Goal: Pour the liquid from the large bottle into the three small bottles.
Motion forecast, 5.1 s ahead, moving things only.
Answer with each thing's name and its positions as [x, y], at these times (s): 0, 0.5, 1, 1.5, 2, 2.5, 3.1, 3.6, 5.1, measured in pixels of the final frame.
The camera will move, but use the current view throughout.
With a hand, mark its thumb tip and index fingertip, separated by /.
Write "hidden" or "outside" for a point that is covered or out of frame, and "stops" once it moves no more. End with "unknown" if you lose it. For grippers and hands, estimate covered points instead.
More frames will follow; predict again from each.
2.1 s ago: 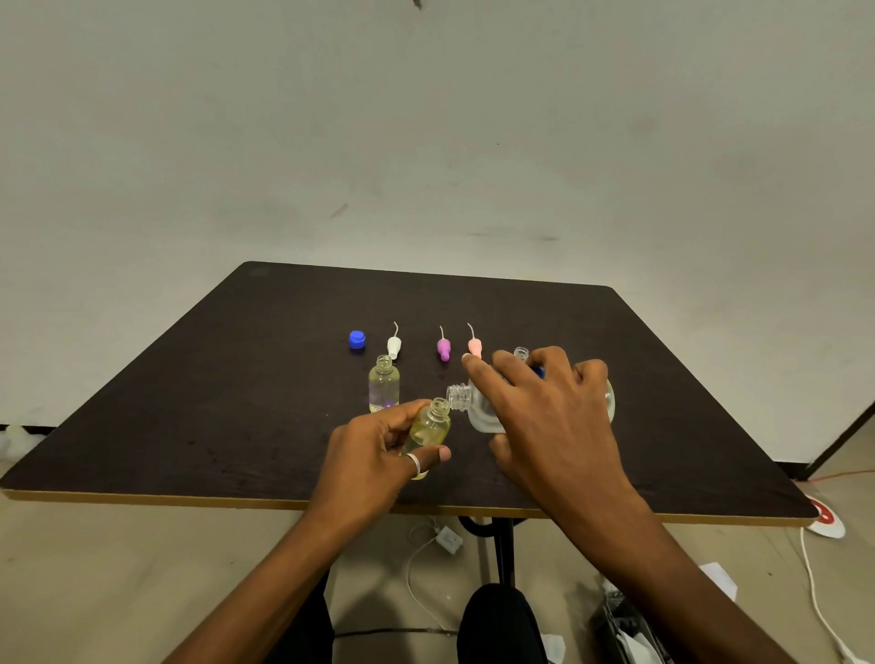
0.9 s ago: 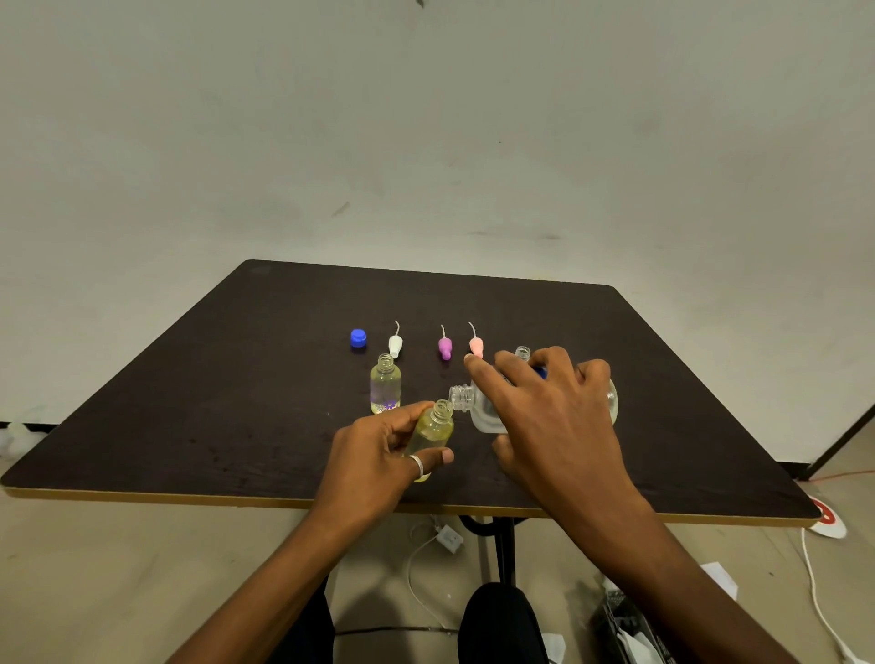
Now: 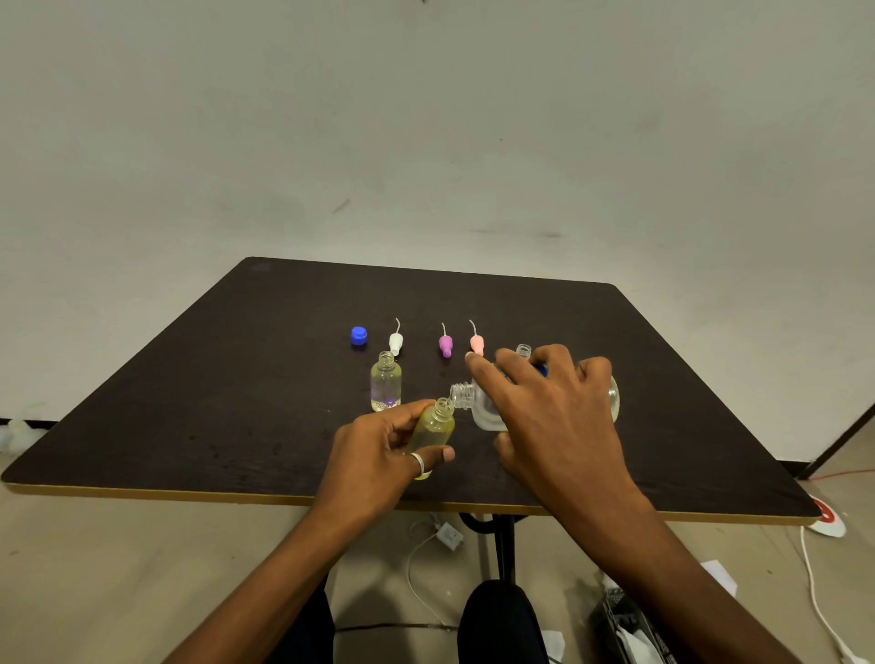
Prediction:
large clear plastic bottle: [539, 398] [540, 398] [532, 406] [531, 398] [552, 387] [568, 379] [590, 372] [587, 376] [548, 383]
small yellow-tinted bottle: [432, 437] [433, 436] [435, 433] [431, 429] [449, 380] [448, 383] [450, 387] [450, 387] hidden
small clear bottle: [524, 353] [524, 353] [524, 353] [524, 353] [524, 353] [524, 353] [524, 353] [543, 379] [462, 414]
left hand: [449, 452]/[443, 397] [452, 451]/[443, 397] [455, 449]/[441, 395] [450, 441]/[435, 396] [469, 390]/[453, 360] [471, 393]/[437, 360] [534, 378]/[499, 343] [530, 384]/[517, 368] [476, 408]/[451, 352]
right hand: [510, 443]/[489, 360] [510, 441]/[490, 358] [500, 440]/[486, 354] [502, 408]/[521, 327] [526, 385]/[554, 325] [544, 373]/[574, 318] [566, 362]/[603, 312] [561, 371]/[591, 319] [510, 400]/[529, 324]

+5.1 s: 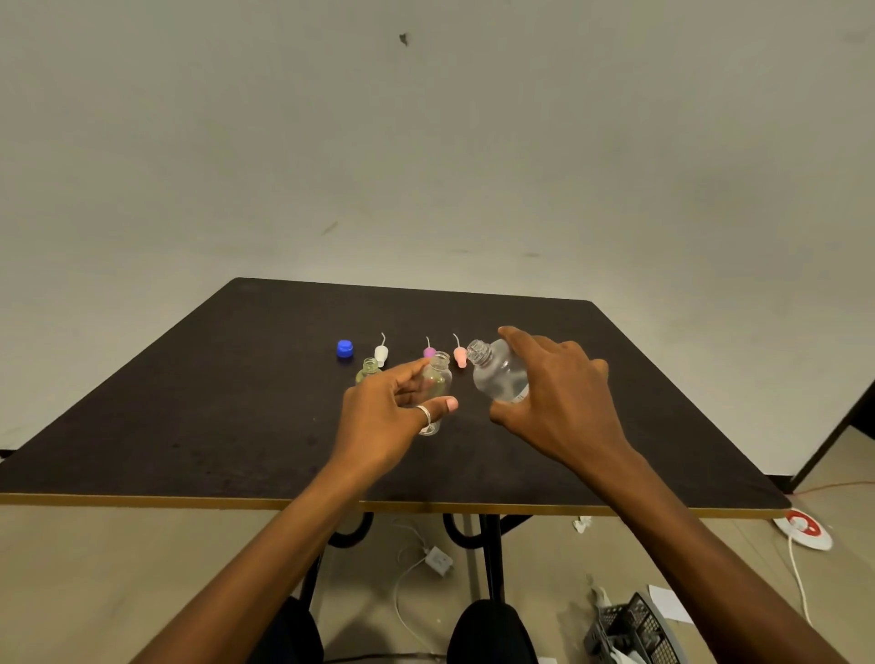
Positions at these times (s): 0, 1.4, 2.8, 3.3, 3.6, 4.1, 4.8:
large clear plastic bottle: [522, 379] [525, 371] [538, 366] stops
right hand: [487, 396]/[503, 324] [495, 397]/[497, 317] [508, 398]/[497, 319] stops

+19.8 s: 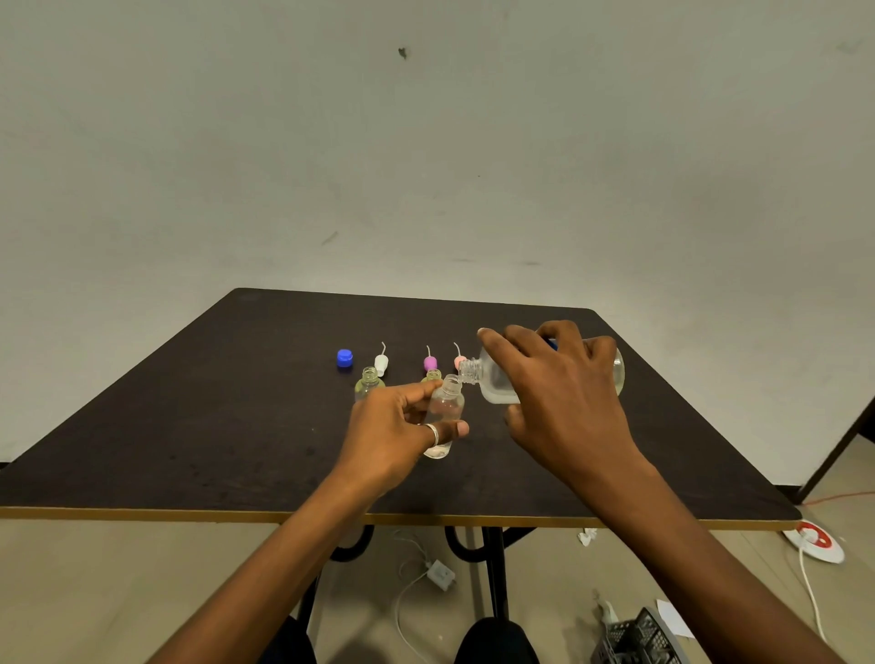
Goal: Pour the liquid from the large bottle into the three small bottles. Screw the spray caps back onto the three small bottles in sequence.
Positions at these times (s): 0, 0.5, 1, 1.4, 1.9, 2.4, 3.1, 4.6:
large clear plastic bottle: [541, 370] [527, 382] [547, 393] [560, 387] [562, 391] [560, 390] [552, 386] [552, 386]
small clear bottle: [443, 415] [448, 412] [460, 406] [479, 393] [483, 401] stops
left hand: [466, 430]/[451, 378] [468, 426]/[459, 381] [482, 413]/[469, 381] [501, 398]/[484, 374] [503, 405]/[487, 384] [505, 406]/[480, 378] [424, 397]/[389, 356] [382, 408]/[365, 375]
right hand: [519, 410]/[495, 332] [496, 405]/[497, 326] [518, 383]/[556, 342] [533, 381]/[579, 345] [536, 385]/[584, 350] [533, 390]/[584, 350] [495, 310]/[502, 297] [384, 382]/[374, 368]

